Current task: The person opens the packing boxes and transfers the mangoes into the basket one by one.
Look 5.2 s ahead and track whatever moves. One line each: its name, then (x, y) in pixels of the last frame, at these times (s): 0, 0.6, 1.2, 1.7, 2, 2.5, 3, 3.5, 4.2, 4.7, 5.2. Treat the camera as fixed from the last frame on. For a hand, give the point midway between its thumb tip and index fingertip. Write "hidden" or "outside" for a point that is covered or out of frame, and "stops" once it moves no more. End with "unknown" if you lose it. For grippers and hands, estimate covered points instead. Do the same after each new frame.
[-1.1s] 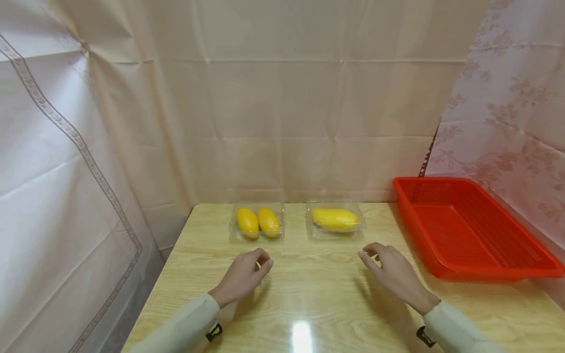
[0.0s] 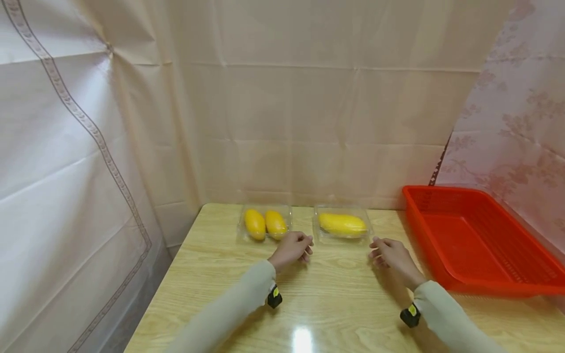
clear plastic clamshell box: (343, 223) (343, 223) (342, 223) (342, 223) (343, 224) (343, 228) (343, 238) (340, 253) (336, 272) (336, 277) (336, 279)
large yellow mango: (343, 225) (343, 225) (342, 223) (342, 224) (343, 226) (343, 230) (343, 241) (341, 257) (338, 274) (336, 280) (338, 281)
left hand: (313, 241) (318, 237) (321, 235) (321, 234) (321, 236) (321, 242) (320, 256) (316, 272) (309, 293) (307, 298) (308, 300)
right hand: (374, 243) (372, 236) (369, 234) (369, 234) (371, 236) (374, 243) (374, 255) (375, 272) (375, 292) (374, 298) (374, 302)

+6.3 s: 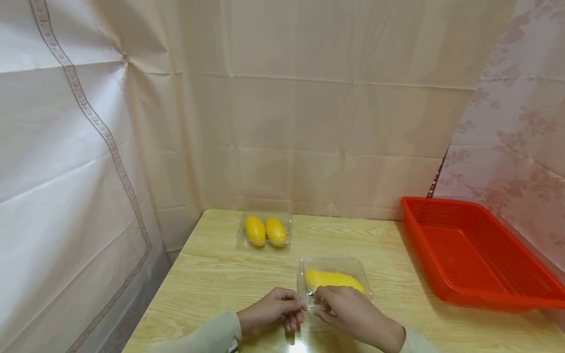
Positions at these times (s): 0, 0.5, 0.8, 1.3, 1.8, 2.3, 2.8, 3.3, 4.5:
right hand: (316, 309) (314, 308) (315, 308) (311, 307) (311, 308) (312, 304) (319, 303) (336, 304) (362, 306)

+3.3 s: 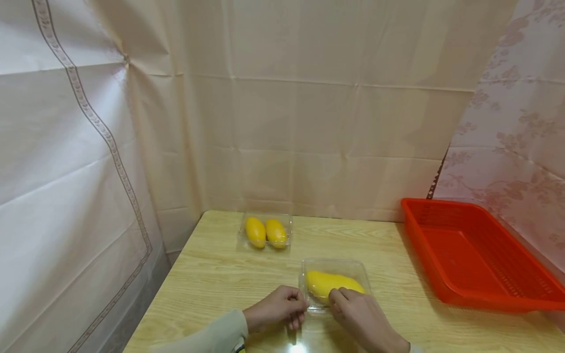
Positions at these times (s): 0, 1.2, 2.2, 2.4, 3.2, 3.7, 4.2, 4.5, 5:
clear plastic clamshell box: (336, 283) (336, 285) (337, 283) (336, 281) (337, 273) stops
right hand: (336, 305) (362, 307) (376, 265) (377, 259) (368, 247) (363, 252) (362, 255) stops

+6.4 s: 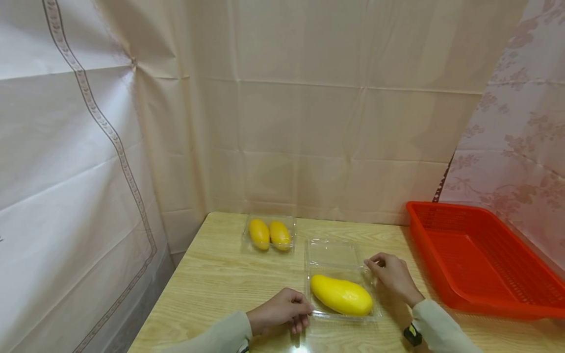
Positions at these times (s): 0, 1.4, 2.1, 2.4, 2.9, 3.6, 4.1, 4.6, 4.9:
large yellow mango: (342, 296) (341, 295) (340, 294) (340, 294) (339, 289) (343, 278) (348, 271) (357, 264) (362, 260)
right hand: (367, 263) (347, 296) (345, 298) (345, 296) (346, 290) (351, 281) (356, 275) (364, 269) (369, 265)

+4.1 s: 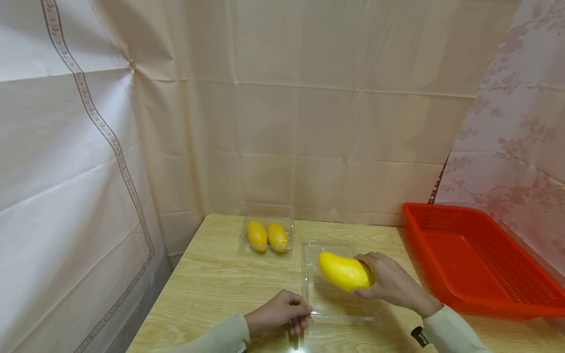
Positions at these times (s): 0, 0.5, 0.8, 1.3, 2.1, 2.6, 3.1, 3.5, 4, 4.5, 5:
large yellow mango: (346, 272) (355, 265) (359, 261) (368, 256) (382, 251) (392, 247) (406, 243) (412, 240) (422, 237) (433, 237) (444, 242)
right hand: (354, 276) (362, 269) (366, 266) (375, 260) (386, 255) (396, 253) (409, 249) (416, 246) (426, 242) (439, 242) (452, 245)

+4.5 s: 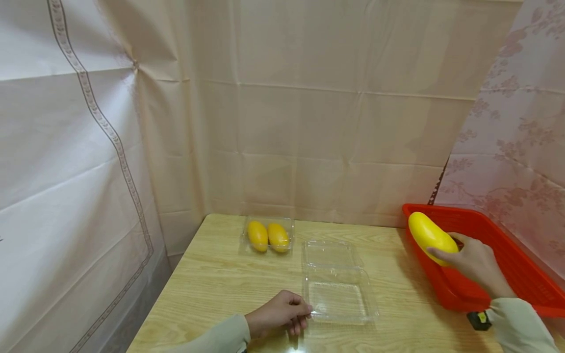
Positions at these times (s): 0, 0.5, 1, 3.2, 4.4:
large yellow mango: (433, 238) (443, 243) (449, 249) hidden (458, 277)
right hand: (439, 243) (451, 246) (459, 251) unknown

